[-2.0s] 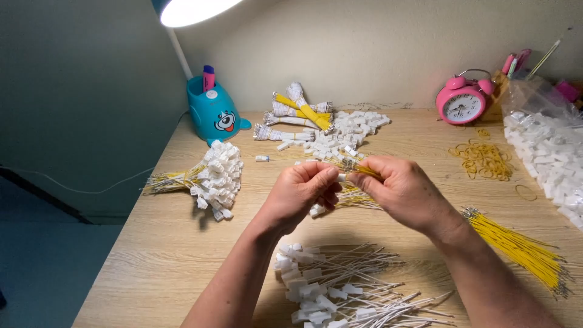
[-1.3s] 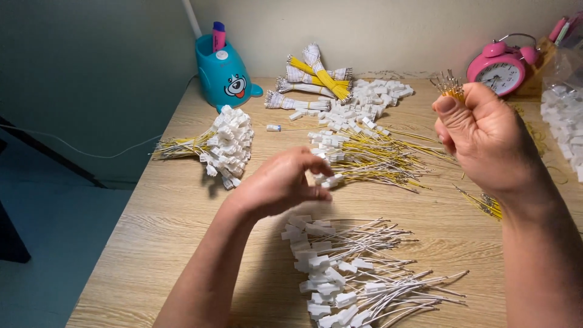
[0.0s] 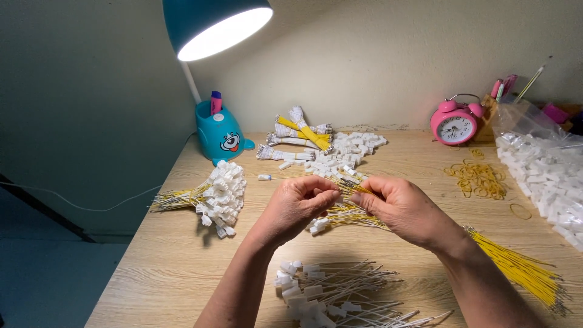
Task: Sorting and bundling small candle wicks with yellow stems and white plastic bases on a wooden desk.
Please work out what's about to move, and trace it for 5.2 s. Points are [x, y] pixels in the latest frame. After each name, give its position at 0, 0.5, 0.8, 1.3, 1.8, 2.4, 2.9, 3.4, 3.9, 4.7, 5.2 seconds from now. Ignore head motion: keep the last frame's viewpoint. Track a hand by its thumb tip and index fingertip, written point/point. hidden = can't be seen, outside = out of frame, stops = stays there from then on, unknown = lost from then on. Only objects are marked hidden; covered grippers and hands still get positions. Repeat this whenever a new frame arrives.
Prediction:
bunch of yellow wires: [359, 189] [367, 187] [371, 187] [371, 187] [370, 188] [362, 192] [360, 192] [406, 153] [353, 190] [374, 187] [370, 181]
white connector with wire: [327, 201] [333, 197] [337, 195] [336, 195] [339, 196] [342, 197] [343, 199] [320, 183] hidden hidden hidden
left hand: [336, 197]/[339, 190] [338, 196]/[340, 192] [335, 191]/[338, 189] [333, 191]/[337, 189] [336, 192]/[340, 189] [337, 193]/[340, 191] [339, 194]/[341, 192] [317, 186]/[318, 180] [343, 189]/[343, 185] [345, 183]/[343, 173] [316, 189]/[319, 184]
right hand: [355, 196]/[361, 209] [358, 198]/[357, 202] [362, 202]/[359, 200] [364, 200]/[363, 202] [362, 203]/[362, 202] [358, 204]/[356, 204] [354, 199]/[353, 201] [394, 160]/[385, 161] [346, 195]/[349, 207] [359, 172]/[358, 193] [351, 186]/[357, 194]

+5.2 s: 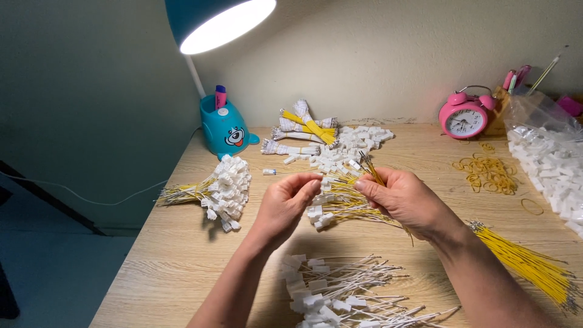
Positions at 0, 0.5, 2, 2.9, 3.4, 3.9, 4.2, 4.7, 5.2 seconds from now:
bunch of yellow wires: [375, 175] [368, 178] [374, 176] [373, 179] [368, 181] [366, 181] [409, 162] [376, 186] [348, 189]
white connector with wire: hidden [291, 260] [331, 182] [336, 184] [341, 187] [341, 186] [309, 180] hidden hidden
left hand: [321, 183]/[324, 178] [285, 265]/[291, 251] [324, 173]/[328, 177] [329, 174]/[333, 179] [335, 177]/[337, 182] [334, 177]/[334, 181] [303, 173]/[304, 175] [333, 178]/[331, 169] [343, 186]/[339, 185]
right hand: [356, 180]/[362, 189] [354, 189]/[356, 197] [361, 186]/[364, 195] [364, 190]/[367, 198] [358, 191]/[360, 200] [355, 190]/[356, 199] [397, 160]/[392, 175] [374, 168]/[357, 179] [344, 193]/[342, 207]

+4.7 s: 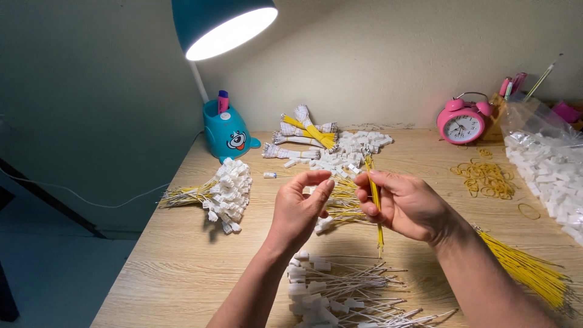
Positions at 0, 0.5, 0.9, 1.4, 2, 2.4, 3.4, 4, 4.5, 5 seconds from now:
bunch of yellow wires: [374, 190] [347, 192] [349, 187] [361, 186] [355, 188] [354, 189] [360, 192] stops
white connector with wire: hidden hidden hidden hidden [305, 255] [304, 244] [328, 200] stops
left hand: [332, 181]/[330, 173] [342, 189]/[338, 188] [340, 186]/[337, 189] [326, 204]/[324, 195] [301, 257]/[302, 251] [301, 249]/[302, 244] [325, 200]/[328, 192] stops
right hand: [373, 172]/[356, 183] [343, 197]/[341, 210] [344, 190]/[343, 204] [349, 194]/[352, 197] [344, 201]/[348, 201] [344, 202]/[348, 204] [356, 205]/[353, 207] [355, 202]/[354, 209] stops

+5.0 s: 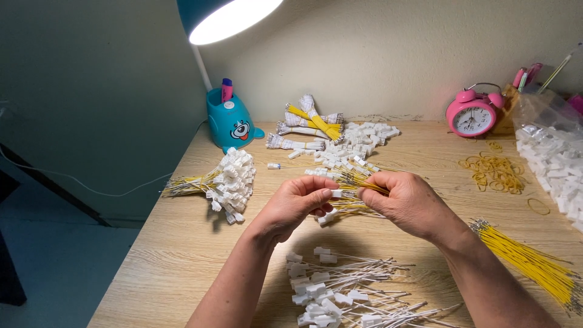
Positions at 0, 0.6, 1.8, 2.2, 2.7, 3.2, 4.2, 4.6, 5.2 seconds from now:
bunch of yellow wires: [368, 185] [366, 186] [356, 186] [354, 184] [391, 152] [373, 172] [371, 176] [370, 176] [375, 177]
white connector with wire: [336, 193] [340, 195] [342, 196] [341, 196] [315, 206] hidden hidden hidden hidden
white connector with wire: hidden hidden hidden hidden hidden [321, 254] [342, 178] [344, 181] [348, 188]
left hand: [331, 192]/[336, 185] [334, 192]/[338, 188] [338, 196]/[340, 191] [337, 195]/[340, 188] [324, 214]/[326, 199] [320, 254]/[320, 250] [342, 175]/[344, 174] [342, 178]/[345, 175] [346, 185]/[348, 180]
right hand: [363, 198]/[363, 203] [362, 198]/[361, 204] [357, 195]/[355, 198] [356, 192]/[354, 199] [382, 162]/[370, 171] [364, 177]/[363, 187] [366, 185]/[360, 191] [363, 180]/[361, 190] [364, 184]/[365, 190]

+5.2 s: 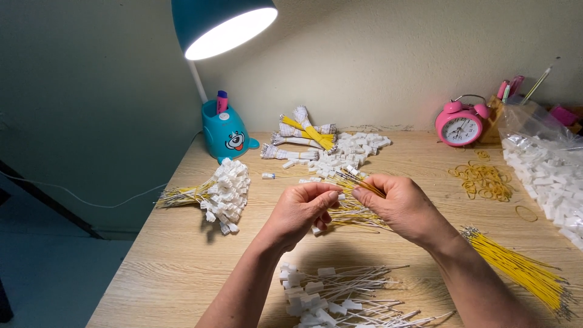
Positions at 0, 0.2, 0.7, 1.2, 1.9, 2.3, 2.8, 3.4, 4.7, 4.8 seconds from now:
bunch of yellow wires: [366, 186] [367, 186] [363, 188] [369, 187] [370, 187] [369, 187] [366, 187] [358, 191] [350, 190] [355, 188]
right hand: [356, 193]/[357, 199] [359, 196]/[356, 198] [352, 201]/[352, 198] [364, 197]/[361, 197] [366, 198]/[367, 202] [363, 199]/[362, 200] [360, 199]/[360, 199] [352, 205]/[353, 205] [347, 194]/[348, 213] [349, 189]/[348, 205]

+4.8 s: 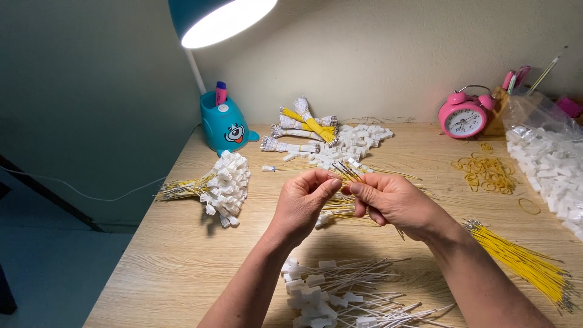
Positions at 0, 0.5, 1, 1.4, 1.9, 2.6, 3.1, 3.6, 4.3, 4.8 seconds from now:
bunch of yellow wires: [356, 180] [364, 177] [369, 168] [369, 175] [377, 175] [355, 185] [362, 178] [379, 176] [373, 178] [367, 180]
white connector with wire: [327, 264] [327, 264] [327, 264] [329, 265] [336, 240] [337, 194] [342, 187] [332, 182] [335, 182] [337, 183]
left hand: [347, 180]/[347, 177] [345, 185]/[340, 172] [335, 230]/[333, 210] [327, 271]/[327, 264] [332, 242]/[335, 236] [332, 188]/[340, 191] [335, 180]/[345, 184] [325, 180]/[336, 176] [326, 180]/[339, 177] [332, 182]/[343, 179]
right hand: [350, 181]/[349, 198] [353, 182]/[352, 190] [360, 172]/[362, 184] [358, 176]/[360, 188] [364, 178]/[365, 188] [348, 189]/[342, 181] [355, 182]/[350, 178] [368, 186]/[362, 187] [365, 190]/[359, 189] [356, 188]/[353, 189]

